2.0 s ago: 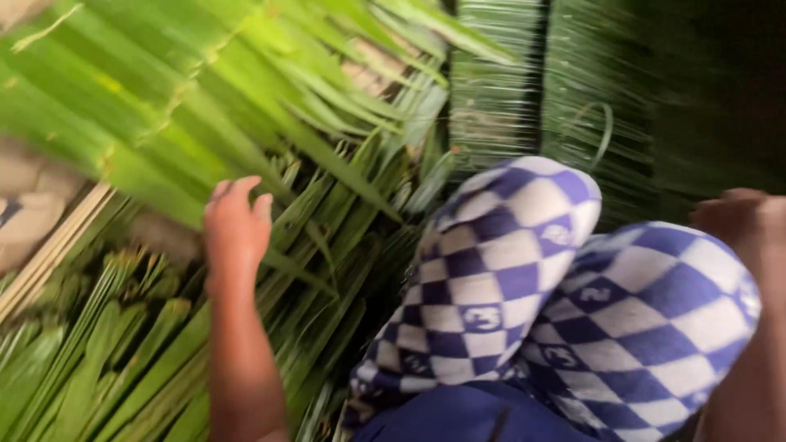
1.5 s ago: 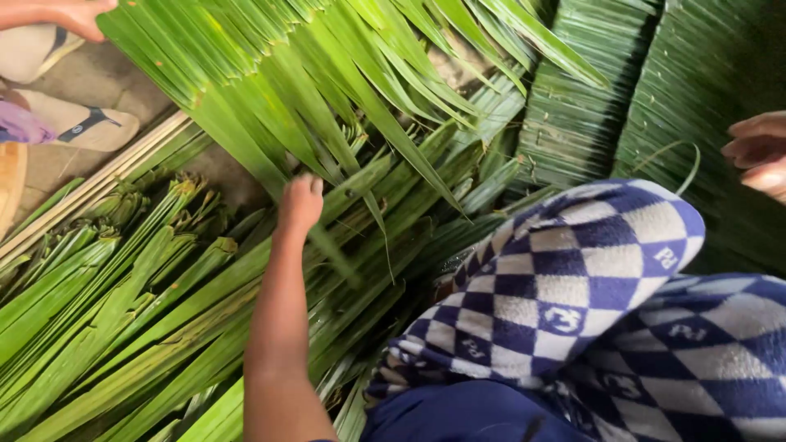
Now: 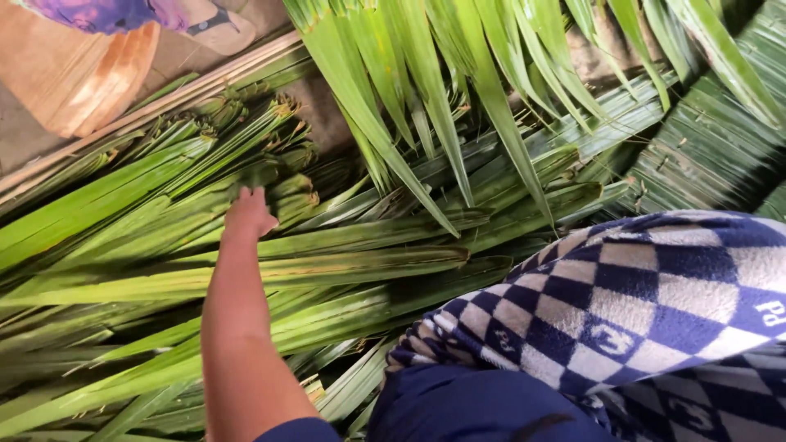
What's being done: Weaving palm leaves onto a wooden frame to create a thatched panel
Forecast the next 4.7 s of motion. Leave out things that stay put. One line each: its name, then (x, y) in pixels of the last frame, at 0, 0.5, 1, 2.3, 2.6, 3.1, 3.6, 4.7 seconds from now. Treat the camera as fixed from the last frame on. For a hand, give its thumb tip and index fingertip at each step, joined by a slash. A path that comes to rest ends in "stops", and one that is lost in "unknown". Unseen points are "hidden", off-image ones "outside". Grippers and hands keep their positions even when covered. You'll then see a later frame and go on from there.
folded green palm leaf: (356, 264) (356, 264) (375, 250) hidden hidden hidden hidden (627, 312)
bunch of green palm leaves: (344, 237) (344, 237) (339, 243) (560, 309) (466, 238) (555, 311) (486, 232) (343, 329)
folded green palm leaf: (184, 233) (184, 233) (184, 233) hidden hidden hidden hidden (227, 253)
left hand: (274, 223)/(257, 193) (422, 253)/(406, 232) (381, 227)/(373, 209) (505, 292)/(499, 252) (438, 218)/(431, 207) (495, 302)/(492, 262) (413, 203)/(403, 211) (309, 216)/(297, 210)

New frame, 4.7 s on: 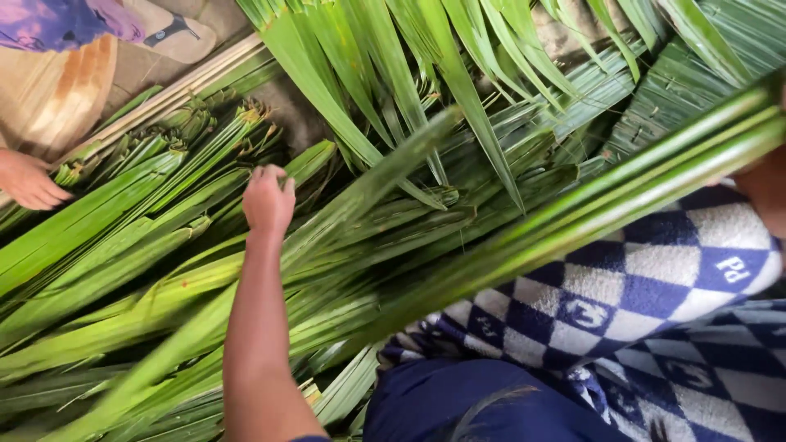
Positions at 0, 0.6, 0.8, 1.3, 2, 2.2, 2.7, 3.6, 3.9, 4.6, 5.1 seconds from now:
folded green palm leaf: (589, 215) (643, 174) (572, 199) (608, 188) outside outside (763, 315) (701, 308) (691, 291) (721, 310) (720, 308)
folded green palm leaf: (227, 233) (359, 117) (544, 204) (606, 185) outside outside outside (743, 310) (729, 290) (763, 312) (759, 307)
left hand: (298, 185)/(286, 180) (400, 42)/(387, 25) (595, 92)/(571, 102) (672, 103)/(674, 92) (696, 186)/(683, 187) (782, 205)/(755, 193) (734, 288)/(710, 264) (694, 294)/(680, 287) (700, 288)/(680, 271) (725, 310)/(705, 283) (708, 305)/(667, 277)
right hand: outside/(723, 72) (720, 122)/(696, 113) (662, 135)/(649, 125) (661, 144)/(645, 124) outside outside outside (731, 314)/(707, 312) (707, 293)/(691, 292) (712, 291)/(700, 292) (715, 290)/(699, 289)

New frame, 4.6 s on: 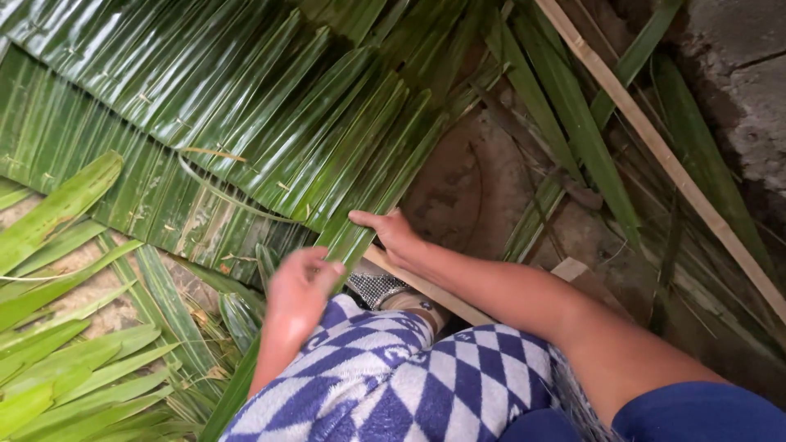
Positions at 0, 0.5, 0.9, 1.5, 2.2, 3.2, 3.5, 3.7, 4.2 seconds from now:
folded green palm leaf: (366, 221) (369, 206) (375, 195) (386, 195) (389, 195) (371, 197) (365, 199) (362, 202) (360, 191)
folded green palm leaf: (352, 215) (354, 200) (359, 188) (372, 189) (375, 187) (358, 192) (353, 195) (349, 197) (346, 184)
left hand: (346, 269)/(326, 257) (355, 247)/(335, 255) (345, 227)/(339, 230) (337, 239)/(332, 236) (335, 267)/(346, 278) (320, 263)/(325, 278) (311, 261)/(318, 274) (287, 250)/(295, 249) (300, 239)/(306, 236)
right hand: (346, 221)/(356, 211) (342, 225)/(350, 218) (364, 215)/(389, 215) (505, 119)/(479, 110) (344, 225)/(360, 217) (339, 222)/(352, 216) (324, 226)/(341, 212) (322, 228)/(340, 211) (329, 223)/(343, 217)

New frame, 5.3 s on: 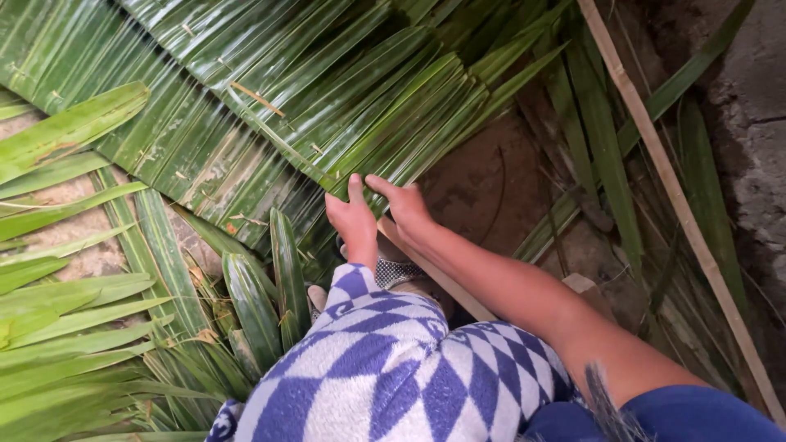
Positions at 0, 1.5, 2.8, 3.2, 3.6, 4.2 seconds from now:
folded green palm leaf: (418, 147) (431, 151) (436, 144) (433, 138) (429, 141) (426, 149)
folded green palm leaf: (407, 136) (420, 139) (423, 132) (420, 127) (415, 130) (412, 138)
left hand: (356, 179)/(344, 180) (368, 183)/(360, 174) (366, 179)/(352, 176) (362, 177)/(350, 183) (353, 168)/(337, 177) (359, 190)/(354, 204)
right hand: (357, 181)/(375, 187) (467, 95)/(477, 87) (379, 173)/(393, 175) (369, 175)/(394, 180) (374, 175)/(401, 182) (370, 183)/(393, 183)

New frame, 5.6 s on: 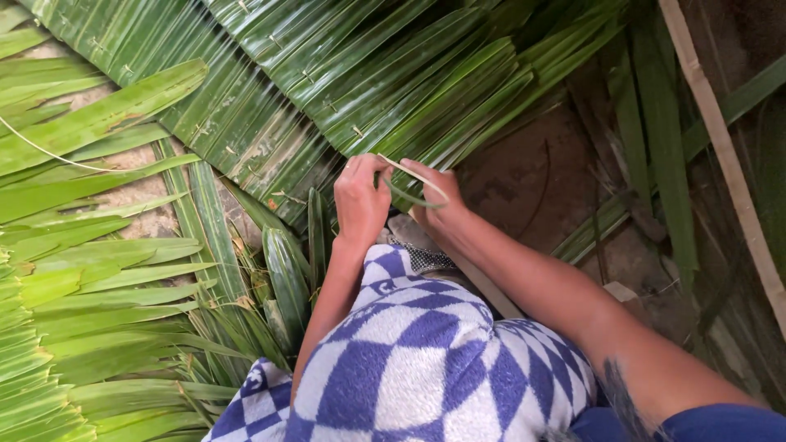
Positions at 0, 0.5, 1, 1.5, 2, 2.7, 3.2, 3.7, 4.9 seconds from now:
thin stitching strip: (430, 188) (442, 183) (420, 170) (430, 177) (426, 181) (421, 188) stops
left hand: (390, 171)/(388, 171) (394, 174)/(390, 179) (396, 170)/(387, 171) (391, 180)/(389, 165) (390, 184)/(399, 183) (399, 199)/(403, 189) (388, 170)/(400, 171) (391, 204)/(395, 190) (390, 176)/(396, 171)
right hand: (391, 164)/(407, 172) (395, 160)/(403, 166) (405, 167)/(409, 162) (392, 152)/(413, 161) (404, 160)/(425, 169) stops

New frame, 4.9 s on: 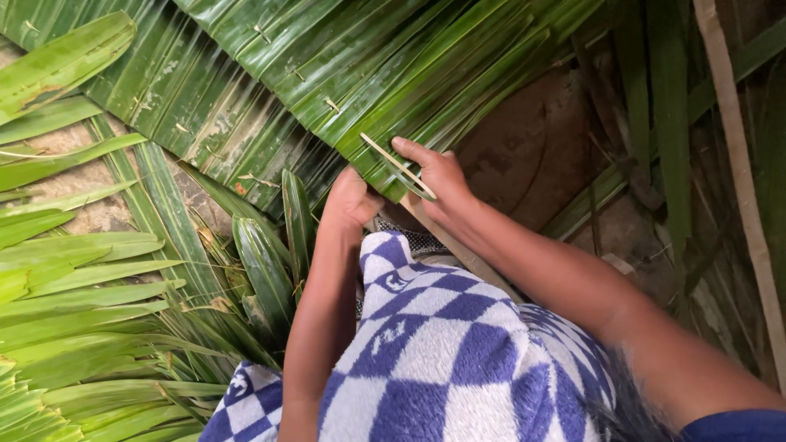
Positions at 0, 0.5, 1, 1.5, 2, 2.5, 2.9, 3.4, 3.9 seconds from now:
folded green palm leaf: (467, 104) (466, 102) (460, 92) (471, 83) (462, 98) (454, 103) (448, 98) (457, 103) (452, 107)
folded green palm leaf: (453, 91) (453, 89) (445, 78) (459, 69) (449, 86) (441, 91) (435, 84) (442, 89) (437, 92)
thin stitching strip: (405, 172) (409, 171) (403, 159) (401, 158) (403, 156) (385, 158) (316, 146) (334, 124) (330, 113)
left hand: (374, 155)/(380, 149) (377, 154)/(384, 148) (396, 167)/(384, 158) (378, 165)/(377, 174) (390, 173)/(381, 151) (384, 166)/(379, 170) (277, 128)/(250, 103) (314, 112)/(312, 103) (317, 88)/(321, 88)
right hand: (390, 136)/(412, 150) (392, 137)/(413, 149) (401, 136)/(411, 145) (407, 121)/(423, 134) (407, 128)/(414, 139) (398, 130)/(413, 140) (378, 125)/(402, 133) (371, 133)/(404, 141) (383, 135)/(407, 144)

